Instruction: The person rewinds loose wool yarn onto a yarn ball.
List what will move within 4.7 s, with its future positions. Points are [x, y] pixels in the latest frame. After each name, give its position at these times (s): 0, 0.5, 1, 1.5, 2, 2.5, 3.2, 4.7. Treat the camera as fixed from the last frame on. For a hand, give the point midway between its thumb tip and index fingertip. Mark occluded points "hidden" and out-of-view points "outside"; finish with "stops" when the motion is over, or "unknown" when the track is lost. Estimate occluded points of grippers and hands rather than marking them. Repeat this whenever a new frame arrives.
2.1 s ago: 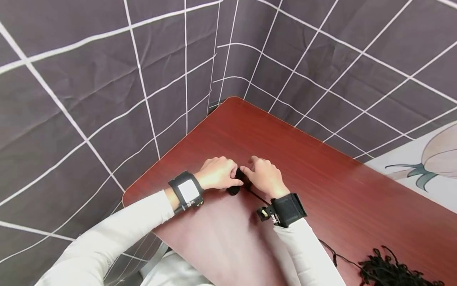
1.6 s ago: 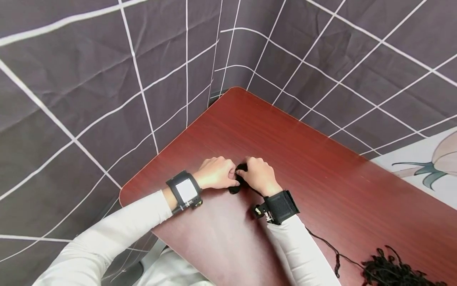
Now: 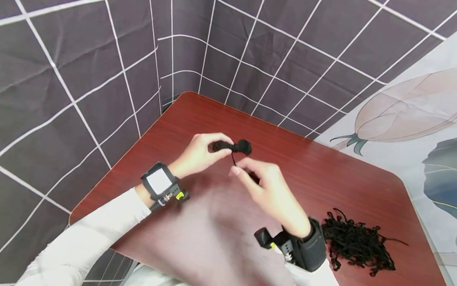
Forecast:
black wound yarn bundle: [231, 147] [244, 169] [236, 155] [249, 174] [242, 152] [261, 169] [262, 136] [268, 162]
left hand: [235, 148] [239, 169] [234, 156] [242, 173] [237, 153] [255, 165] [257, 137] [260, 158]
right hand: [234, 172] [238, 154] [230, 185] [243, 151] [231, 180] [260, 147] [249, 161] [266, 142]

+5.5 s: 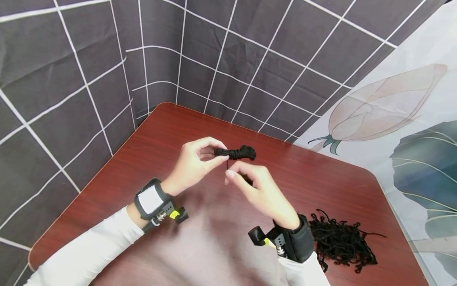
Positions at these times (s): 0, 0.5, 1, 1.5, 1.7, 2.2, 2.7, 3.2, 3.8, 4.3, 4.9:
black wound yarn bundle: [236, 153] [247, 174] [232, 151] [243, 175] [245, 173] [233, 154] [243, 174] [231, 151] [238, 172] [232, 150] [239, 168]
left hand: [230, 155] [236, 174] [225, 155] [232, 171] [233, 170] [227, 157] [232, 173] [224, 153] [228, 168] [223, 151] [229, 163]
right hand: [230, 179] [239, 155] [218, 185] [238, 155] [236, 157] [224, 181] [238, 156] [219, 177] [233, 154] [221, 168] [235, 153]

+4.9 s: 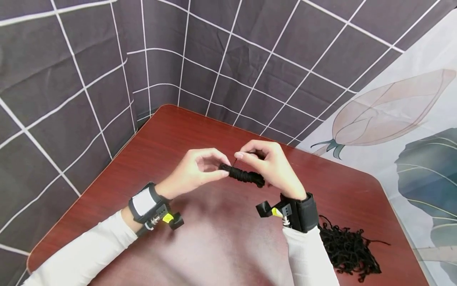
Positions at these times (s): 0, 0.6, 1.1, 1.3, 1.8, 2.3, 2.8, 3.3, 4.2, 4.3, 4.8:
black wound yarn bundle: [241, 175] [235, 156] [234, 170] [242, 175] [231, 154] [244, 179] [228, 150] [235, 170] [225, 166] [228, 170] [225, 161]
left hand: [231, 170] [226, 157] [228, 168] [228, 171] [223, 157] [229, 174] [219, 150] [225, 169] [220, 167] [222, 171] [223, 163]
right hand: [238, 159] [221, 172] [229, 163] [232, 158] [218, 178] [232, 157] [221, 177] [234, 156] [239, 178] [241, 170] [227, 173]

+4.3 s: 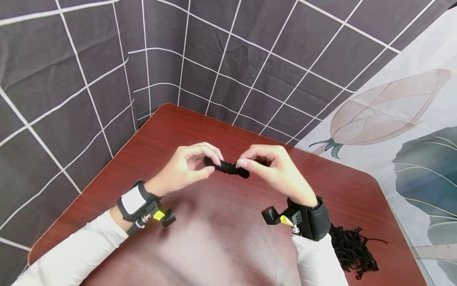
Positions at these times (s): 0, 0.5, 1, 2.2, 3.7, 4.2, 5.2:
black wound yarn bundle: [226, 167] [224, 158] [220, 163] [219, 171] [214, 158] [217, 166] [215, 164]
right hand: [239, 167] [226, 170] [237, 172] [230, 160] [230, 181] [228, 162] [234, 158]

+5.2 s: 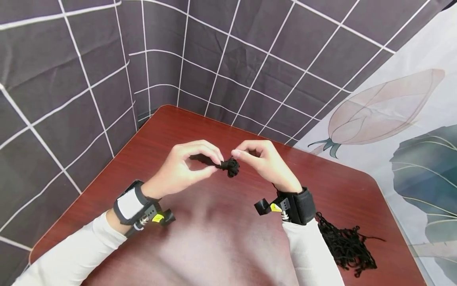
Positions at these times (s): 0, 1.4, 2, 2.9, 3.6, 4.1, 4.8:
black wound yarn bundle: [215, 163] [212, 154] [218, 165] [217, 168] [214, 170] [207, 153] [214, 162]
left hand: [222, 167] [219, 158] [221, 167] [222, 171] [220, 172] [213, 156] [219, 166]
right hand: [233, 157] [222, 182] [228, 163] [227, 163] [232, 162] [218, 183] [226, 165]

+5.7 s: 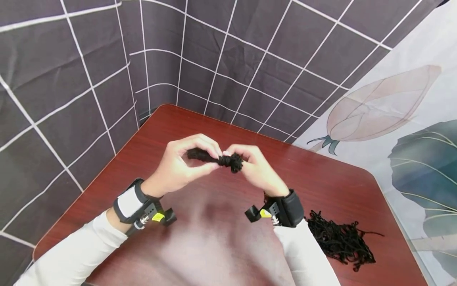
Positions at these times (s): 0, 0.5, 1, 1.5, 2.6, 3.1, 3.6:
black wound yarn bundle: [216, 160] [213, 158] [208, 148] [217, 166] [217, 160] [215, 156] [210, 148]
left hand: [219, 163] [220, 162] [213, 153] [220, 169] [220, 162] [220, 157] [215, 152]
right hand: [224, 161] [224, 166] [221, 176] [228, 158] [229, 159] [232, 164] [218, 169]

